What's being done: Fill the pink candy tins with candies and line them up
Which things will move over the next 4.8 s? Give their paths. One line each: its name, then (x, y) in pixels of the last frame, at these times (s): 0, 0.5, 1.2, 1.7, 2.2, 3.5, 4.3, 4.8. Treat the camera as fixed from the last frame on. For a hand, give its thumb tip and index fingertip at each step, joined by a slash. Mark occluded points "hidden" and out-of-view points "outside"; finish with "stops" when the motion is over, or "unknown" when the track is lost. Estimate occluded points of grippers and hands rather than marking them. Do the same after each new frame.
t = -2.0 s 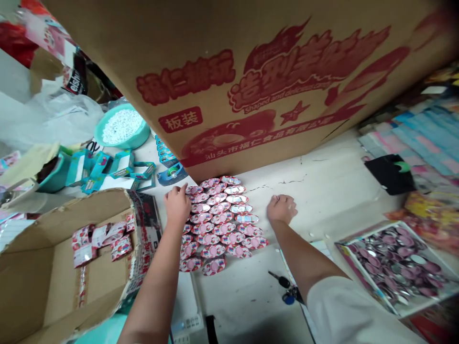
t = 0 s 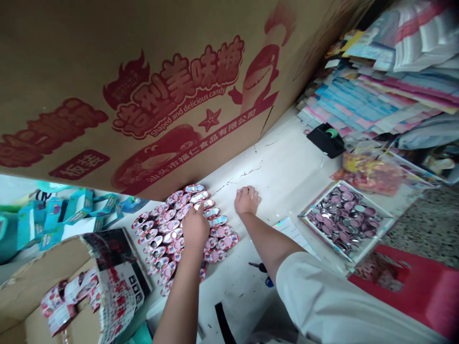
pink oval candy tin: (215, 256) hidden hidden hidden hidden hidden (220, 260) (234, 251)
pink oval candy tin: (202, 272) (202, 272) (202, 272) (202, 272) (202, 272) (202, 272) (202, 272) (197, 280)
left hand: (201, 216)/(203, 203) (208, 232)/(208, 216) (216, 238)/(217, 224) (218, 248)/(220, 231) (227, 265)/(229, 245) (231, 265)/(227, 244) (235, 262)/(235, 259) (202, 286)/(197, 275)
right hand: (239, 191)/(240, 190) (239, 190)/(240, 190) (239, 190)/(240, 190) (239, 191)/(240, 190) (239, 191)/(240, 190) (285, 247)/(284, 252) (359, 303)/(355, 307) (348, 292)/(349, 297)

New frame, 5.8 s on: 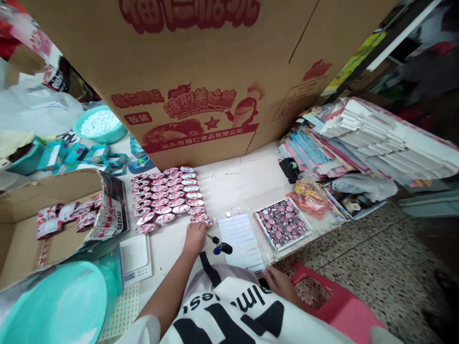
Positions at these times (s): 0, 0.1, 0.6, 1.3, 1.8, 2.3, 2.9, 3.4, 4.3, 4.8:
left hand: (203, 229)/(206, 227) (203, 230)/(206, 226) (177, 227)/(176, 219) (174, 197)/(169, 190) (179, 171)/(175, 167) (177, 173)/(174, 168) (175, 199)/(175, 195) (173, 173)/(174, 171) (170, 184)/(174, 182) (174, 189)/(177, 189)
right hand: (263, 272)/(262, 277) (261, 270)/(260, 274) (231, 206)/(231, 211) (241, 185)/(239, 189) stops

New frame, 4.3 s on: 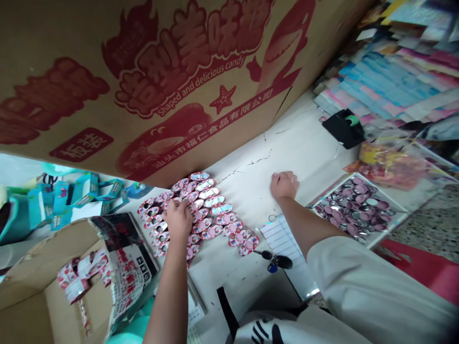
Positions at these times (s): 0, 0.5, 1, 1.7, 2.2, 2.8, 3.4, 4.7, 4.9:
pink oval candy tin: hidden hidden hidden hidden hidden (187, 241) (195, 253) (215, 246) (215, 246)
left hand: (184, 206)/(188, 200) (191, 211)/(195, 207) (194, 219)/(198, 215) (200, 226)/(204, 223) (201, 230)/(205, 226) (194, 248)/(196, 240) (195, 261)/(198, 258) (242, 282)/(245, 281) (242, 281)/(244, 279)

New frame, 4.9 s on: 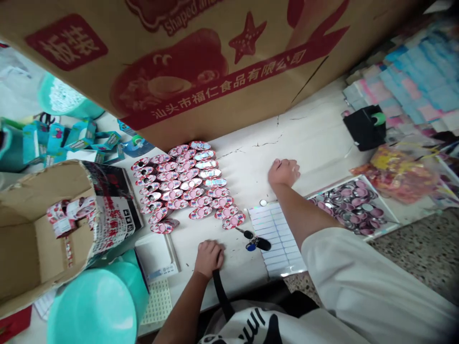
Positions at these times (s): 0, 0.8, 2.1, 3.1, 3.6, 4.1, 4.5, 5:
left hand: (219, 253)/(221, 251) (197, 238)/(182, 239) stops
right hand: (278, 161)/(277, 164) (256, 168)/(259, 171) (209, 154)/(215, 153) (209, 154)/(209, 139) (209, 153)/(206, 142) (215, 176)/(210, 168) stops

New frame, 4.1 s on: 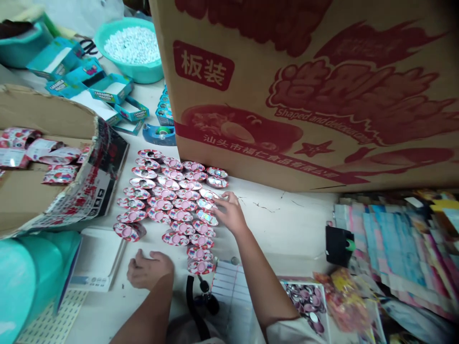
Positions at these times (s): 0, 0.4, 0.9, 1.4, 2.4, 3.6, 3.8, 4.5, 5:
pink oval candy tin: (201, 268) (201, 268) (201, 268) (201, 268) (201, 268) (201, 268) (202, 267) (146, 279) (153, 227)
left hand: (152, 254)/(137, 251) (152, 253)/(137, 251) (152, 253)/(137, 251) (152, 253)/(138, 251) (151, 254)/(138, 251) (156, 261)/(152, 254) (193, 281)/(195, 268) (137, 287)/(143, 287) (152, 233)/(157, 237)
right hand: (212, 209)/(211, 199) (212, 209)/(211, 199) (212, 208)/(212, 199) (213, 212)/(211, 203) (207, 232)/(208, 222) (205, 252)/(204, 241) stops

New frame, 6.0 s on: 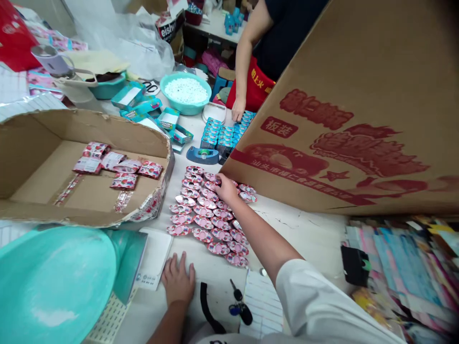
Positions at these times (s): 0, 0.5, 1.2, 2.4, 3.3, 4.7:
right hand: (212, 187)/(214, 176) (207, 203)/(208, 191) (207, 204)/(206, 195) (201, 210)/(200, 199) (203, 220)/(201, 213) (203, 235)/(203, 213)

